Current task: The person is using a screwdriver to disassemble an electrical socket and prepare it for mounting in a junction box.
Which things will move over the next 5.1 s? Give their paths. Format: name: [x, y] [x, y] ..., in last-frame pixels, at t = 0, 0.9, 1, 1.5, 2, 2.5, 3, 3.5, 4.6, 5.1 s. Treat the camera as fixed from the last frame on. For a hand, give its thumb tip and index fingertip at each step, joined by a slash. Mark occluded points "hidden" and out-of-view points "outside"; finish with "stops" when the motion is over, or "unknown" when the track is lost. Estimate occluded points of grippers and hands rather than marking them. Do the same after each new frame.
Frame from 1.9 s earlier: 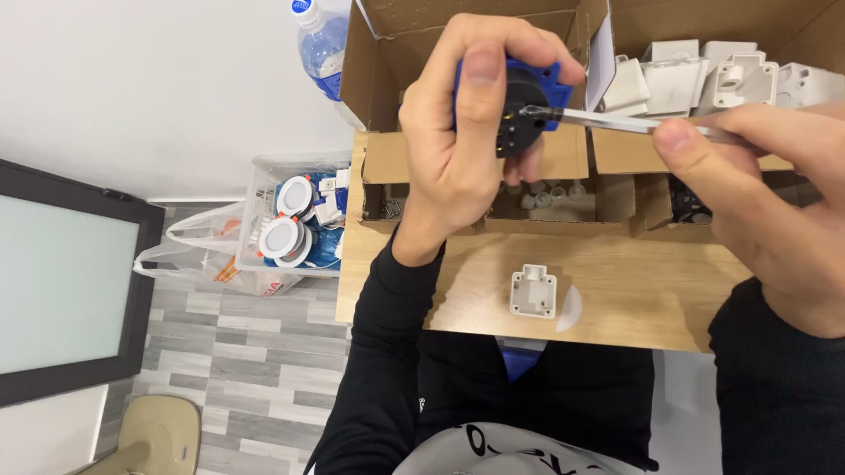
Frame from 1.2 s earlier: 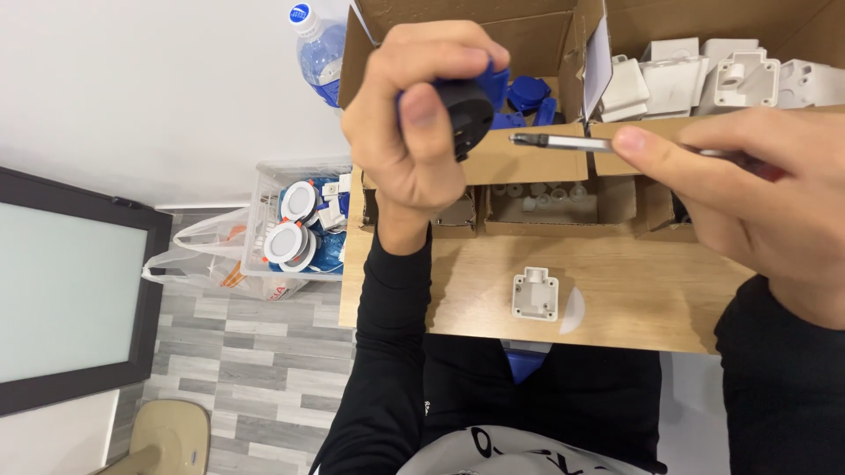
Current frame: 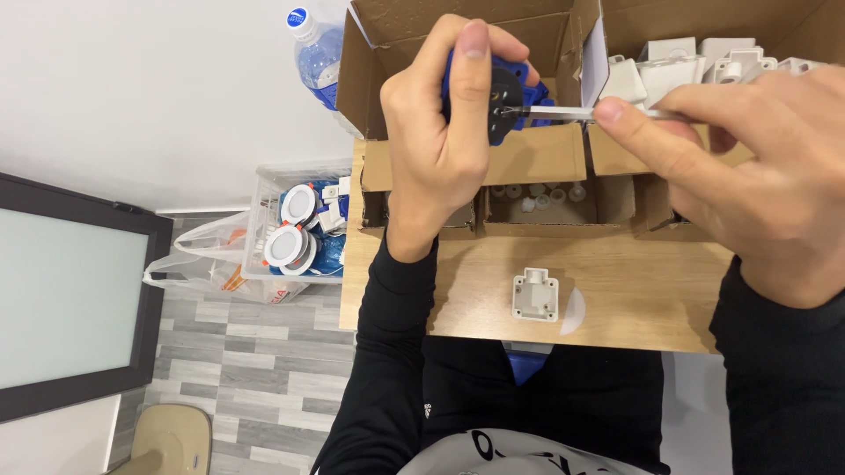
blue and black socket with flip lid: [494, 98] [467, 124] [470, 127] [471, 124] [466, 118] [433, 40] [570, 52] [591, 78] [592, 99] [599, 106]
orange-handled screwdriver: [654, 115] [640, 158] [639, 161] [628, 158] [619, 155] [687, 121] [727, 122] [691, 145] [685, 156] [691, 163]
left hand: [475, 37]/[519, 64] [405, 89]/[477, 73] [414, 89]/[481, 76] [415, 77]/[485, 76] [408, 86]/[475, 73] [403, 27]/outside [578, 98]/[576, 11] [556, 63]/[615, 25] [580, 57]/[632, 50] [593, 61]/[673, 43]
right hand: [706, 85]/[604, 108] [649, 117]/[596, 138] [643, 122]/[597, 144] [652, 111]/[584, 146] [598, 132]/[550, 143] [632, 104]/[629, 87] [631, 84]/[683, 36] [564, 126]/[648, 23] [577, 122]/[633, 39] [583, 133]/[621, 49]

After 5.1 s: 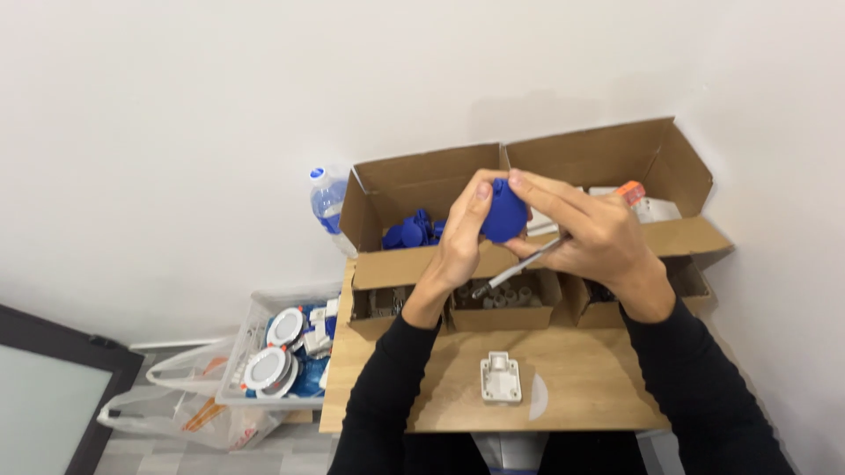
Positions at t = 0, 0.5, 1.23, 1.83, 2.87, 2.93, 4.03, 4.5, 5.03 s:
blue and black socket with flip lid: [503, 211] [500, 210] [507, 222] [502, 221] [503, 219] [503, 220] [503, 205] [460, 206] [425, 193]
orange-handled screwdriver: [561, 240] [561, 240] [659, 249] [576, 251] [587, 251] [590, 255] [595, 254] [626, 261] [620, 248]
left hand: [492, 187]/[535, 180] [477, 186]/[520, 185] [475, 184]/[510, 209] [470, 185]/[506, 210] [521, 233]/[504, 187] [525, 237]/[504, 185] [492, 217]/[491, 188] [478, 224]/[443, 183] [422, 181]/[420, 169]
right hand: [500, 229]/[506, 182] [496, 228]/[509, 183] [552, 210]/[579, 237] [505, 258]/[525, 198] [532, 236]/[537, 195] [531, 232]/[537, 199] [540, 218]/[550, 205] [560, 216]/[577, 199] [559, 213]/[571, 198]

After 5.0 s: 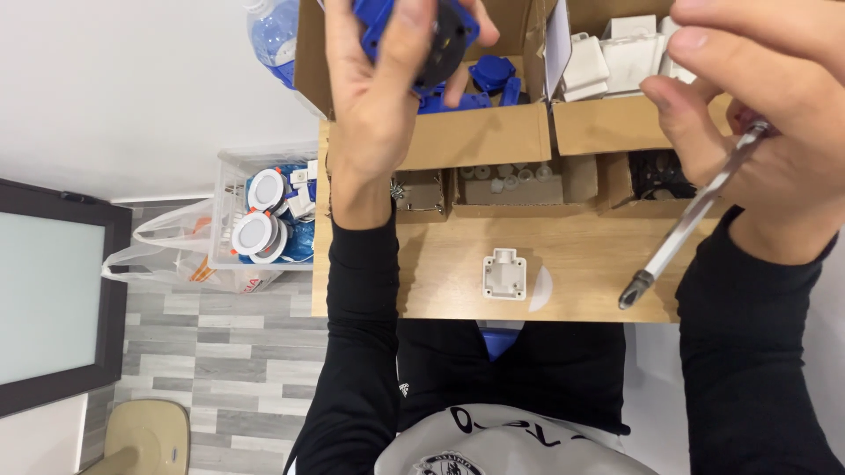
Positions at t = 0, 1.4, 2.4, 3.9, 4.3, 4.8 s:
blue and black socket with flip lid: [429, 37] [467, 53] stops
orange-handled screwdriver: [746, 145] [592, 230] [723, 227] [737, 196] [733, 210] [715, 231]
empty white junction box: [504, 276] [525, 209] [611, 153] [629, 129] [629, 130] [611, 150]
left hand: [423, 6]/outside [512, 61]/[491, 17] [564, 216]/[615, 35] [594, 174]/[579, 93] [580, 196]/[566, 124] [541, 192]/[546, 149]
right hand: [653, 72]/[687, 44] [545, 261]/[513, 184] [602, 213]/[679, 128] [636, 184]/[695, 111] [653, 171]/[706, 121] [659, 158]/[693, 158]

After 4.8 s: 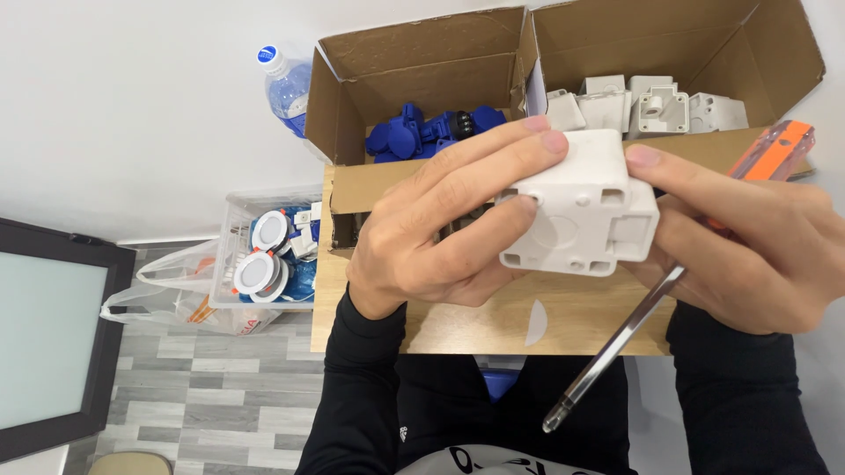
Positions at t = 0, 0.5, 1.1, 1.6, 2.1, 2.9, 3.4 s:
orange-handled screwdriver: [677, 272] [678, 273] [680, 276] [682, 293] [695, 258] [681, 273] [680, 269]
empty white junction box: [576, 205] [579, 204] [578, 206] [579, 205] [556, 218] [559, 215] [556, 210]
left hand: [518, 239]/[521, 204] [513, 228]/[517, 206] [510, 223]/[520, 208] [549, 227]/[558, 167] [562, 238]/[519, 197] [538, 232]/[551, 175] [551, 228]/[555, 172]
right hand: [624, 208]/[653, 209] [633, 204]/[652, 213] [634, 209]/[653, 216] [646, 236]/[628, 246] [594, 269]/[674, 184] [587, 241]/[642, 195] [577, 229]/[640, 189]

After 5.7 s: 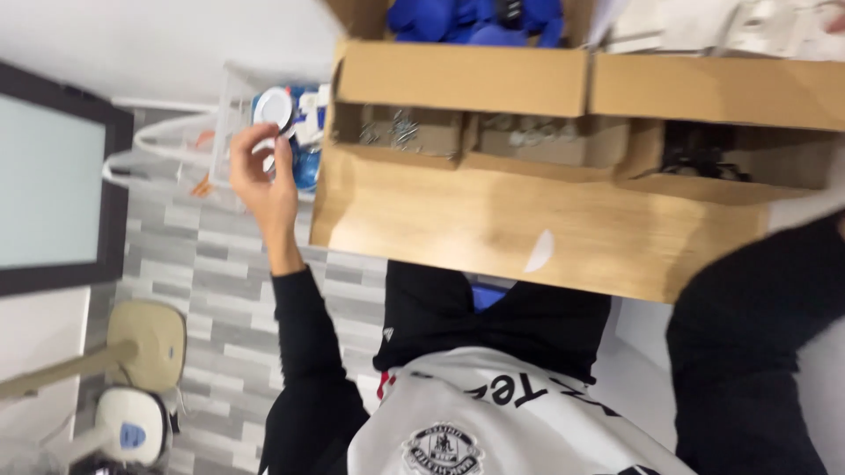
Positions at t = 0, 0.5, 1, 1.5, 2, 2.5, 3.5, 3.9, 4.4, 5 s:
orange-handled screwdriver: hidden [637, 246] [629, 254] [626, 258] [622, 257] [631, 278] [644, 276] stops
white junction box with blue socket attached: hidden [297, 116] [297, 116] [298, 147] [244, 172] [307, 308] [500, 269] [502, 270] [502, 283] [506, 276]
left hand: [281, 136]/[271, 126] [340, 147]/[330, 140] [361, 159]/[337, 141] [302, 160]/[303, 129] [279, 155]/[248, 138] [352, 243]/[335, 213] [516, 256]/[533, 243] [523, 260]/[528, 243] [520, 263]/[535, 248] [519, 261]/[537, 252]

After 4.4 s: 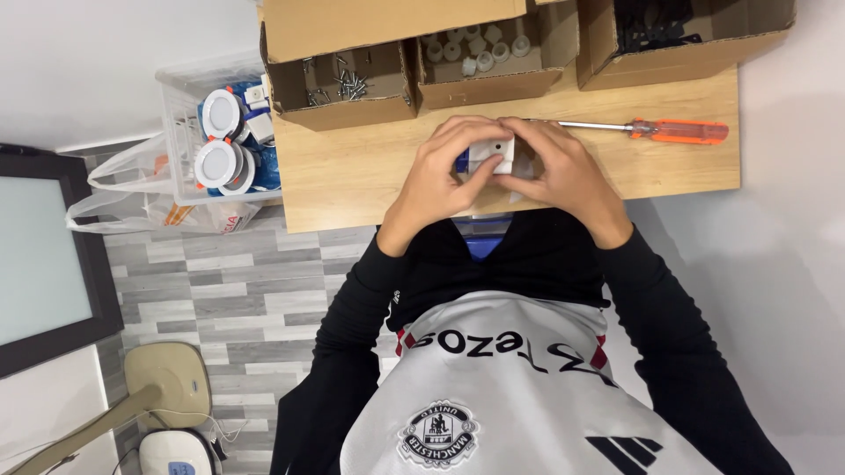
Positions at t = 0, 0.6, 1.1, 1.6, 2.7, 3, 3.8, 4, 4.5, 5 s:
white cable gland nut: [498, 146] [498, 144] [499, 152] [500, 159] [498, 152] [496, 145] [485, 120] [456, 90] [457, 69] hidden
left hand: [501, 157]/[510, 132] [499, 154]/[514, 134] [494, 154]/[520, 141] [506, 166]/[523, 148] [494, 154]/[517, 144] [513, 160]/[515, 129] [493, 132]/[489, 130] [454, 95]/[471, 71] [465, 75]/[466, 85] [502, 139]/[505, 136]

